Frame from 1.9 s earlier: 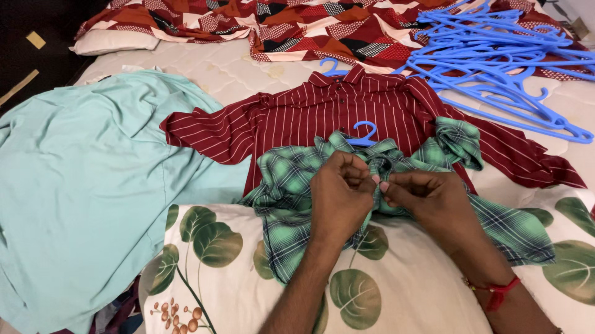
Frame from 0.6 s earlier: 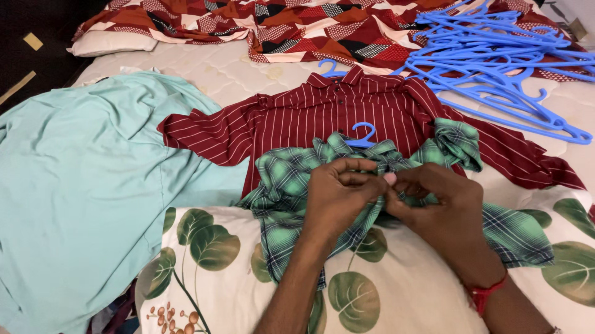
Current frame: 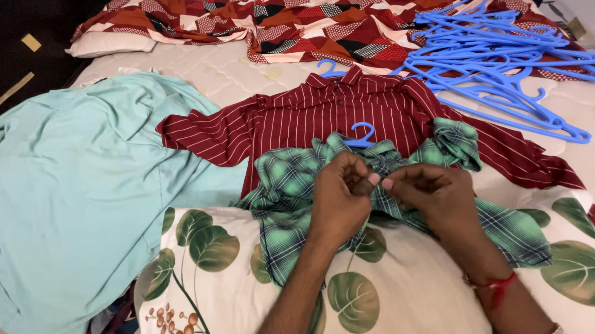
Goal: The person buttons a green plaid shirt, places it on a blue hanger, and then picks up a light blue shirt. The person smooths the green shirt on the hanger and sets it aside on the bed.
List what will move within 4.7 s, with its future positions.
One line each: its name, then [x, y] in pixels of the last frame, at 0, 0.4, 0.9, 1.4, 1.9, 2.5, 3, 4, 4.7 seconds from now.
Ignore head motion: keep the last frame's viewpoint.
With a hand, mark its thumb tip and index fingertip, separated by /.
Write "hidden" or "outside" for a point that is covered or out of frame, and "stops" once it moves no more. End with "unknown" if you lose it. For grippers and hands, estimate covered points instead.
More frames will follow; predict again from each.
green plaid shirt: [383, 199] [385, 200] [392, 186] [386, 186] [381, 174] [377, 175] [383, 174] [381, 177] [384, 171]
left hand: [376, 178]/[367, 175] [383, 184]/[384, 168] [392, 198]/[384, 177] [367, 218]/[374, 207] [388, 225]/[420, 177] [364, 189]/[369, 148] [373, 198]/[372, 149] [355, 182]/[345, 174] [370, 206]/[372, 193]
right hand: [388, 186]/[388, 181] [397, 179]/[393, 180] [405, 178]/[402, 166] [426, 160]/[423, 151] [410, 173]/[404, 148] [392, 187]/[390, 172] [484, 141]/[484, 134] [476, 176]/[480, 185] [470, 196]/[464, 180]

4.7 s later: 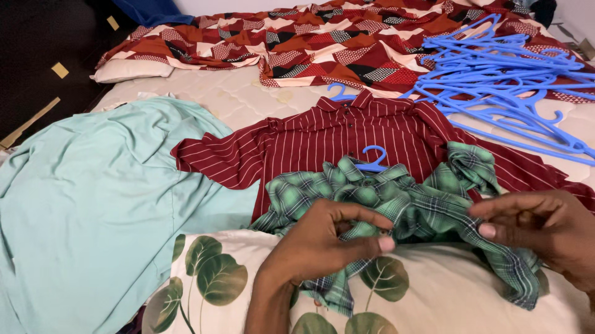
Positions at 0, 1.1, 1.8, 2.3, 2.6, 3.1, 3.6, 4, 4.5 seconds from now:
left hand: [382, 246]/[383, 232] [373, 207]/[369, 195] [387, 217]/[385, 200] [393, 220]/[388, 207] [390, 220]/[384, 209] [395, 219]/[388, 208] [394, 217]/[387, 207] stops
right hand: [487, 232]/[480, 214] [426, 264]/[417, 233] [402, 232]/[401, 207] [403, 225]/[404, 202] [402, 226]/[404, 203] [403, 225]/[404, 205] [407, 224]/[407, 205] [407, 221]/[409, 196] [406, 223]/[416, 194]

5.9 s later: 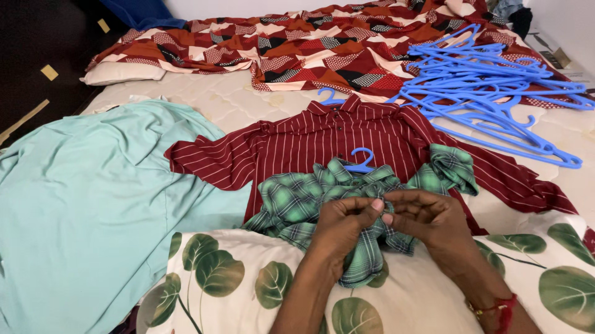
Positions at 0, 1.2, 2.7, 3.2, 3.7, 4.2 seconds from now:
green plaid shirt: [377, 193] [388, 190] [361, 187] [351, 189] [355, 178] [359, 195]
left hand: [381, 204]/[384, 209] [352, 197]/[345, 167] [232, 165]/[256, 168] [233, 160]/[247, 155] [214, 153]/[198, 140] [197, 172]/[201, 168]
right hand: [392, 220]/[389, 199] [495, 165]/[457, 150] [457, 145]/[455, 141] [407, 191]/[438, 206] [481, 117]/[473, 123] [522, 159]/[529, 153]

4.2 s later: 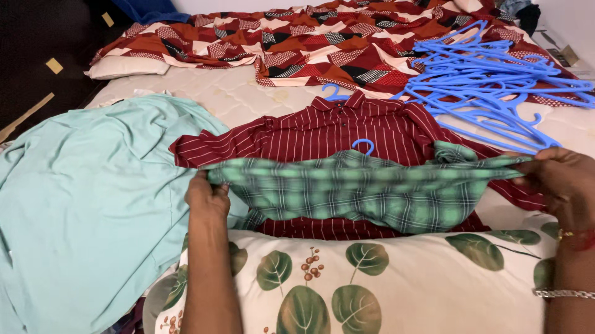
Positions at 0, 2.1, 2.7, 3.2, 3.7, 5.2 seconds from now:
green plaid shirt: [363, 193] [375, 250] [379, 256] [378, 272] [371, 274] [364, 220]
blue plastic hanger: [364, 148] [364, 148] [364, 148] [364, 148] [364, 148] [358, 100]
left hand: [203, 168]/[207, 164] [199, 294]/[214, 261] [261, 280]/[269, 261] [300, 307]/[285, 258] outside [312, 161]/[309, 120]
right hand: [526, 159]/[533, 153] [560, 253]/[553, 230] [516, 266]/[526, 251] outside/[516, 301] outside/[535, 323] [372, 94]/[374, 95]

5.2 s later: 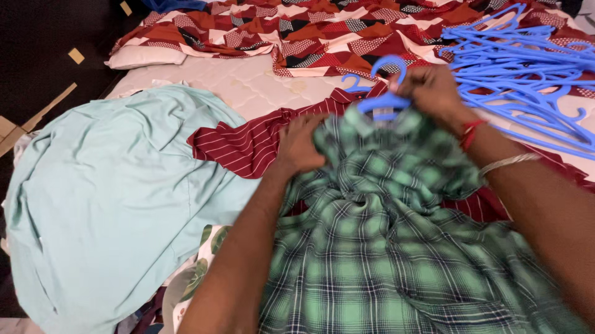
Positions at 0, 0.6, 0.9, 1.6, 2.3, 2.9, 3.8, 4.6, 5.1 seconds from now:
green plaid shirt: [381, 223] [375, 206] [381, 212] [375, 227] [375, 219] [379, 210] [378, 197] [371, 187] [368, 178]
blue plastic hanger: [385, 98] [413, 43] [431, 74] [418, 117] [394, 87] [380, 87] [365, 92] [356, 70] [351, 63]
left hand: [327, 160]/[325, 117] [327, 104]/[300, 86] [347, 148]/[317, 82] [377, 142]/[364, 111] [327, 126]/[320, 119] [317, 158]/[311, 150] [291, 130]/[280, 123] [283, 124]/[268, 104] [247, 113]/[247, 124]
right hand: [393, 89]/[395, 90] [419, 30]/[417, 23] [441, 66]/[441, 57] [422, 107]/[422, 100] [484, 148]/[501, 151] [516, 126]/[522, 123] [473, 111]/[484, 120] [452, 102]/[461, 94] [502, 85]/[486, 98]

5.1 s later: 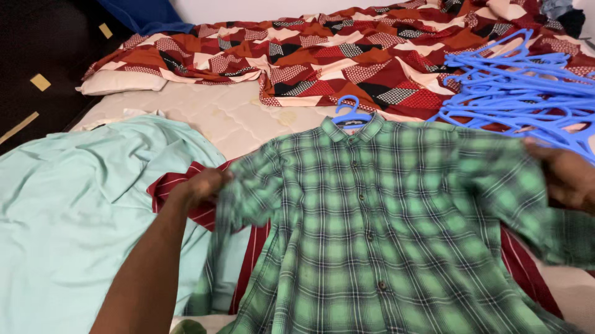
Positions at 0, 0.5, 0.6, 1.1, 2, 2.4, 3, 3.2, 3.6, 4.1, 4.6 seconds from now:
green plaid shirt: [370, 232] [365, 227] [365, 226] [365, 228] [365, 230] [364, 231] [362, 228] [360, 226] [357, 203] [358, 221] [366, 247]
blue plastic hanger: [351, 116] [351, 116] [351, 116] [351, 116] [351, 116] [351, 116] [343, 119] [341, 119] [332, 82] [336, 127] [336, 127]
left hand: [229, 173]/[231, 183] [193, 200]/[191, 199] [191, 184]/[190, 187] [185, 172]/[184, 174] [147, 176]/[138, 179] [178, 183]/[179, 159] [270, 157]/[255, 150] [274, 152]/[258, 153] [268, 129]/[257, 130] [269, 187]/[258, 179] [258, 243]/[254, 245]
right hand: [524, 146]/[504, 158] [520, 206]/[520, 188] [513, 190]/[521, 175] [504, 162]/[520, 148] [484, 176]/[494, 160] [449, 192]/[458, 170] [416, 144]/[426, 138] [417, 139]/[430, 149] [415, 105]/[419, 104] [429, 171]/[454, 176] [486, 243]/[508, 244]

